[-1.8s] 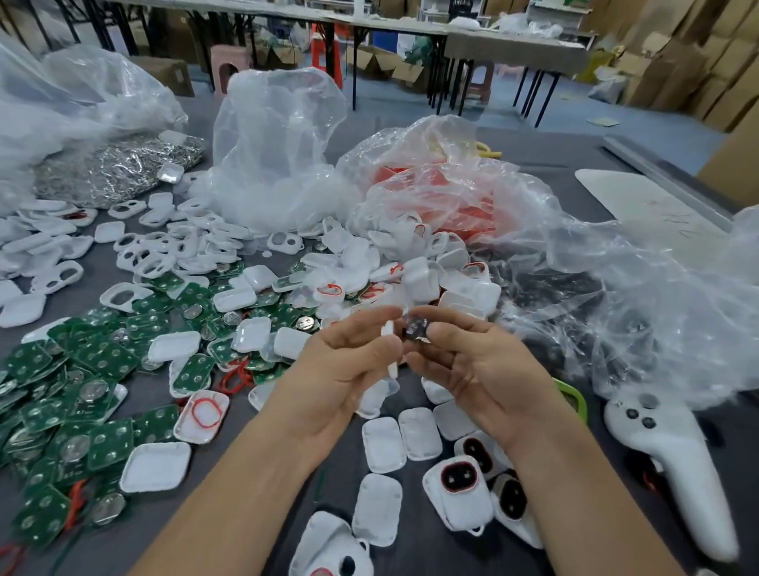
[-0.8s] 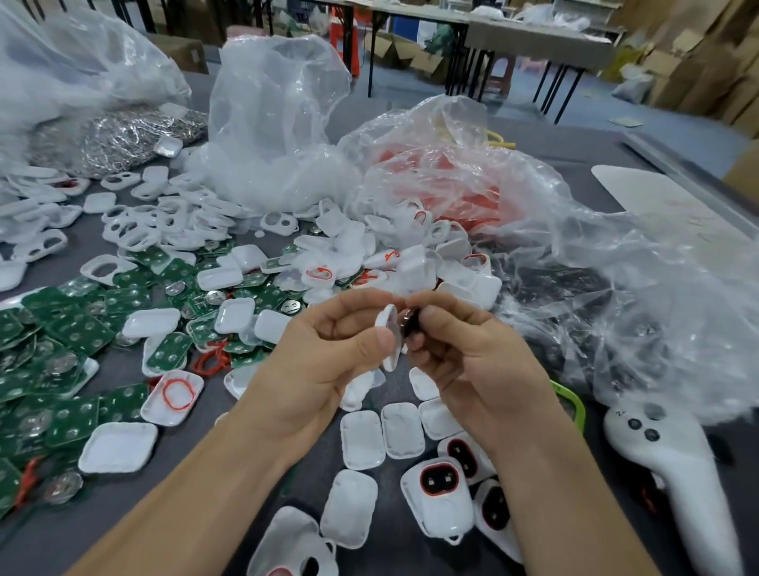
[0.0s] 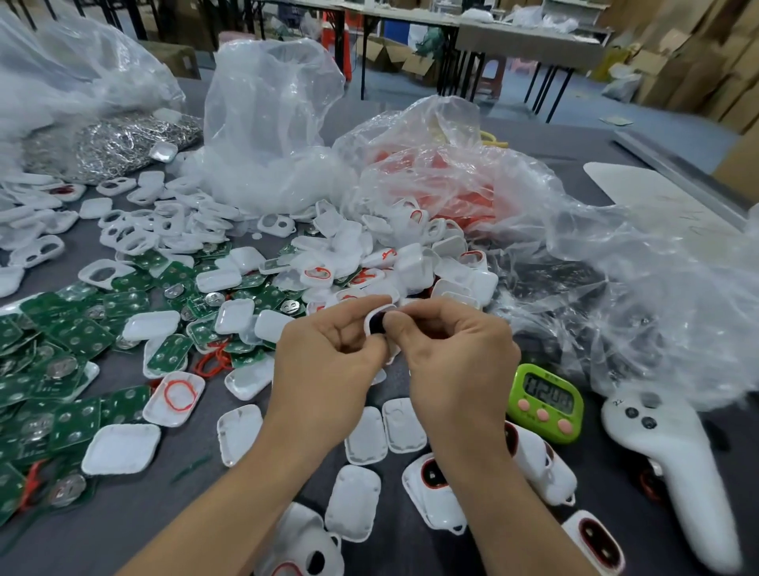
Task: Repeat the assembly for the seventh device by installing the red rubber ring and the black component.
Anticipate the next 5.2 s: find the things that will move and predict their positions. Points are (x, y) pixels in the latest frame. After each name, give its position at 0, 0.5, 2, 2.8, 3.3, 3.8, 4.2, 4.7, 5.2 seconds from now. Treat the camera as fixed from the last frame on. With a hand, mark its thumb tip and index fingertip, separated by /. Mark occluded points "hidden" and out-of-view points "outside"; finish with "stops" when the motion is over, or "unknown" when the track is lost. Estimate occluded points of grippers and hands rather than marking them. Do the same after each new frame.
white front casing with red ring: (383, 324) (377, 344) (323, 323) (321, 330) (357, 334) (358, 327) (356, 325) (363, 330) (368, 333)
black oval faceplate: (378, 323) (370, 334) hidden (321, 319) (350, 325) (345, 324) (345, 328) (355, 332) (360, 336)
left hand: (382, 337)/(398, 293) (369, 342)/(404, 309) (325, 303)/(336, 299) (335, 315)/(353, 304) (360, 363)/(376, 311) (388, 358)/(353, 307) (397, 345)/(346, 307) (392, 334)/(362, 312) (408, 347)/(365, 310)
right hand: (385, 312)/(390, 320) (378, 321)/(390, 338) (398, 333)/(393, 330) (405, 336)/(409, 341) (405, 312)/(409, 324) (402, 319)/(409, 326) (381, 317)/(388, 320) (375, 311)/(381, 329) (381, 315)/(415, 338)

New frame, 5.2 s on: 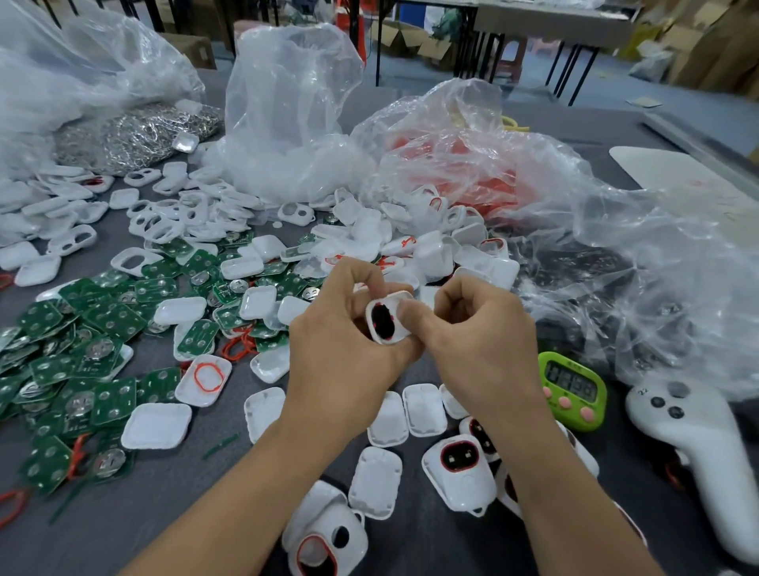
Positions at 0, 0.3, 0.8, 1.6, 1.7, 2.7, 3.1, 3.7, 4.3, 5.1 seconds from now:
white front casing with red ring: (390, 318) (395, 321) (397, 319) (456, 279) (457, 283) (418, 294) (418, 296) (417, 299) (416, 297) (400, 279)
black oval faceplate: (382, 321) (386, 324) (385, 314) (448, 276) (450, 278) (406, 292) (407, 293) (405, 298) (406, 294) (388, 275)
left hand: (430, 332)/(388, 295) (428, 346)/(399, 291) (397, 325)/(420, 309) (419, 339)/(424, 263) (420, 332)/(426, 263) (412, 321)/(417, 265) (419, 325)/(418, 264) (410, 329)/(413, 271) (415, 318)/(415, 266) (404, 304)/(403, 256)
right hand: (403, 300)/(436, 324) (406, 306)/(412, 331) (411, 302)/(408, 333) (445, 296)/(443, 310) (440, 299)/(441, 314) (429, 293)/(432, 322) (427, 290)/(427, 319) (422, 285)/(427, 325) (415, 297)/(418, 319) (479, 248)/(469, 245)

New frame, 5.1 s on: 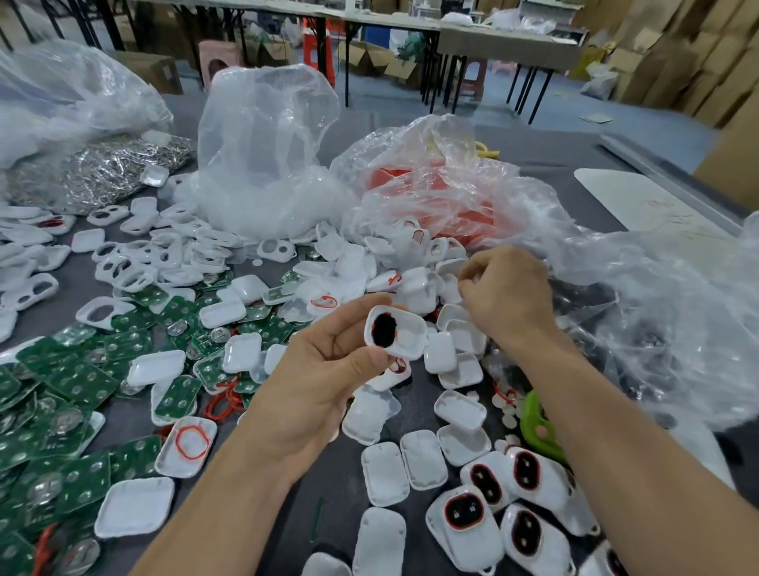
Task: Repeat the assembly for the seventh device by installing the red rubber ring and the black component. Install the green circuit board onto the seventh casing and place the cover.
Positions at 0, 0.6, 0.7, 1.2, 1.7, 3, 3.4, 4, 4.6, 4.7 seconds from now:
white front casing with red ring: (396, 333) (417, 351) (418, 354) (429, 364) (435, 373) (438, 374) (429, 371) (395, 340) (264, 284) (256, 282)
black oval faceplate: (383, 329) (405, 347) (406, 348) (415, 358) (426, 367) (429, 365) (421, 362) (390, 332) (261, 277) (254, 276)
translucent plastic film insert: hidden (435, 311) (429, 321) (445, 356) (433, 370) (438, 374) (427, 370) (394, 338) (264, 282) (256, 281)
left hand: (404, 363)/(396, 304) (415, 361)/(421, 315) (417, 363)/(426, 316) (426, 379)/(431, 330) (423, 389)/(438, 341) (440, 386)/(442, 336) (434, 375)/(437, 334) (389, 346)/(412, 312) (255, 285)/(283, 260) (248, 283)/(272, 258)
right hand: (464, 281)/(455, 278) (443, 308)/(445, 296) (439, 320)/(444, 314) (452, 339)/(453, 337) (433, 352)/(446, 346) (452, 355)/(442, 338) (431, 357)/(436, 348) (477, 319)/(464, 330) (320, 322)/(306, 313) (341, 311)/(321, 303)

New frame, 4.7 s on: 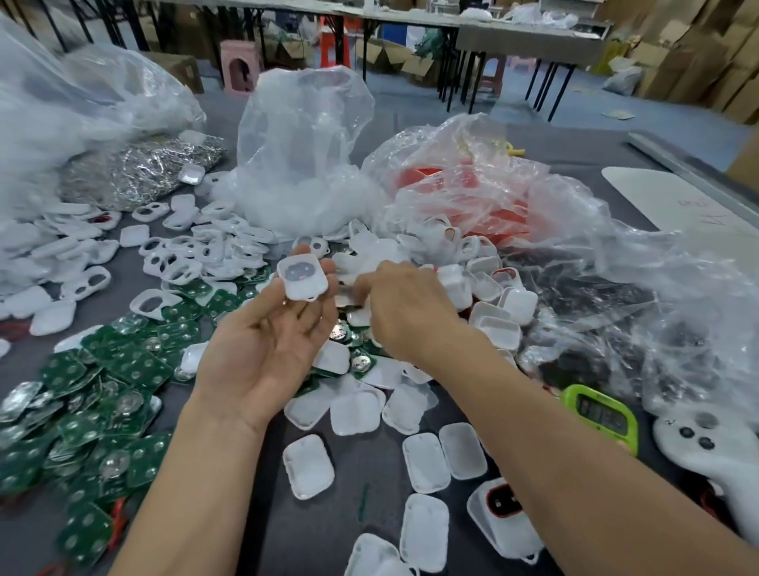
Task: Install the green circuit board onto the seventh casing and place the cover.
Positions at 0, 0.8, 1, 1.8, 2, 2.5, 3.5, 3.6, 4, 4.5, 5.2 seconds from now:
white front casing with red ring: (302, 277) (306, 277) (345, 294) (443, 356) (444, 358) (435, 345) (437, 347) (436, 348) (438, 354) (445, 357) (446, 357)
black oval faceplate: (300, 271) (302, 271) (342, 286) (390, 311) (403, 318) (434, 334) (436, 334) (434, 335) hidden hidden hidden
translucent plastic film insert: (302, 276) (306, 276) (344, 292) (392, 318) (404, 325) (435, 342) (436, 342) (433, 343) hidden hidden hidden
green circuit board: hidden (374, 318) (445, 305) (451, 349) (448, 353) (474, 348) (462, 341) (457, 346) (445, 352) stops
left hand: (294, 278)/(318, 254) (296, 278)/(324, 257) (333, 291)/(360, 270) (437, 348)/(459, 321) (439, 350)/(460, 323) (432, 342)/(449, 316) (441, 353)/(450, 313) (436, 355)/(450, 316) (435, 355)/(456, 322) stops
right hand: (377, 306)/(356, 299) (386, 299)/(376, 294) (453, 297)/(445, 299) (455, 332)/(458, 334) (452, 333)/(454, 337) (480, 347)/(459, 334) (474, 325)/(473, 326) (467, 327)/(463, 327) (456, 334)/(452, 335) (451, 334)/(451, 322) (450, 333)/(452, 321)

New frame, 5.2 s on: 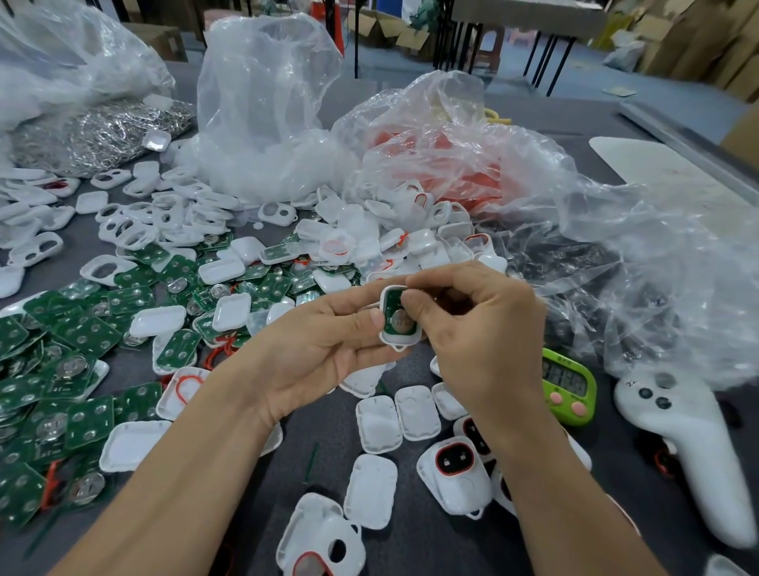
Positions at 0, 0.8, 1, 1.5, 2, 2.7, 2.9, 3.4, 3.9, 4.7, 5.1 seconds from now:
white front casing with red ring: (400, 317) (390, 314) (389, 319) (397, 321) (396, 333) (391, 329) (387, 320) stops
green circuit board: (400, 312) (389, 308) (388, 313) (396, 315) (395, 327) (391, 322) (386, 316) (382, 313) (385, 313) (388, 314) (379, 315)
white back cover: hidden hidden hidden hidden hidden hidden hidden (460, 275) (413, 313) (445, 301) (397, 320)
left hand: (387, 318)/(415, 285) (382, 312)/(411, 280) (385, 318)/(412, 283) (394, 315)/(416, 288) (390, 330)/(417, 300) (384, 328)/(412, 302) (379, 321)/(400, 298) (373, 317)/(396, 295) (382, 318)/(398, 293) (377, 311)/(397, 293) (375, 315)/(399, 298)
right hand: (404, 292)/(404, 279) (390, 317)/(391, 303) (392, 318)/(389, 307) (409, 296)/(398, 291) (400, 307)/(390, 292) (389, 334)/(378, 298) (445, 287)/(441, 270) (488, 272)/(473, 263) (422, 308)/(405, 301) (455, 301)/(447, 288) (405, 291)/(385, 293)

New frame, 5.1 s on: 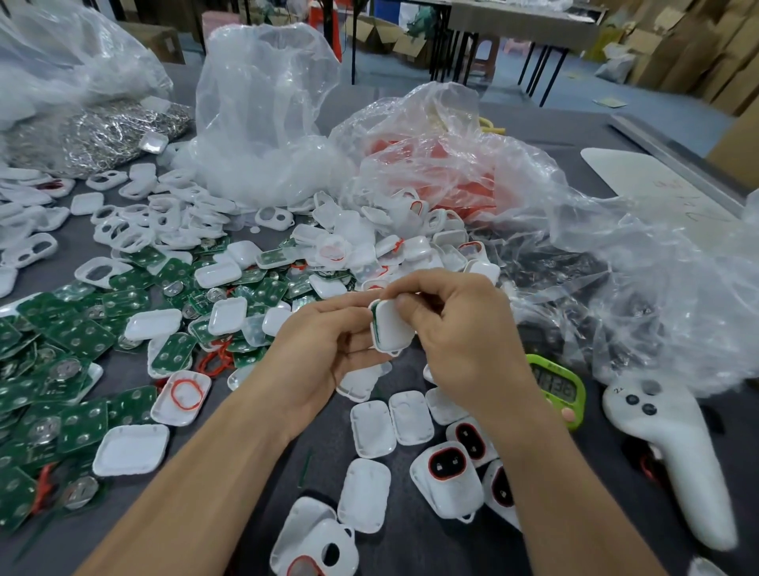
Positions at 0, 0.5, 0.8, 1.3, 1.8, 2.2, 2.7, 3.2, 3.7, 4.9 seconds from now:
white front casing with red ring: (382, 327) (383, 329) (382, 327) (387, 333) (379, 331) (396, 317) (399, 324) (387, 339) (402, 328) (394, 318)
white back cover: (393, 325) (385, 327) (383, 324) (388, 329) (380, 327) (398, 310) (404, 319) (391, 336) (405, 327) hidden
left hand: (371, 320)/(395, 304) (378, 321)/(400, 305) (382, 318)/(397, 297) (380, 322)/(399, 301) (371, 321)/(386, 300) (399, 314)/(393, 352) (417, 324)/(358, 370) (403, 318)/(420, 348) (403, 299)/(400, 296) (402, 336)/(405, 297)
right hand: (401, 297)/(381, 299) (392, 302)/(380, 290) (389, 292)/(390, 301) (387, 300)/(393, 326) (392, 332)/(374, 318) (405, 318)/(395, 309) (413, 309)/(396, 306) (407, 324)/(387, 314) (407, 320)/(401, 298) (394, 323)/(376, 304)

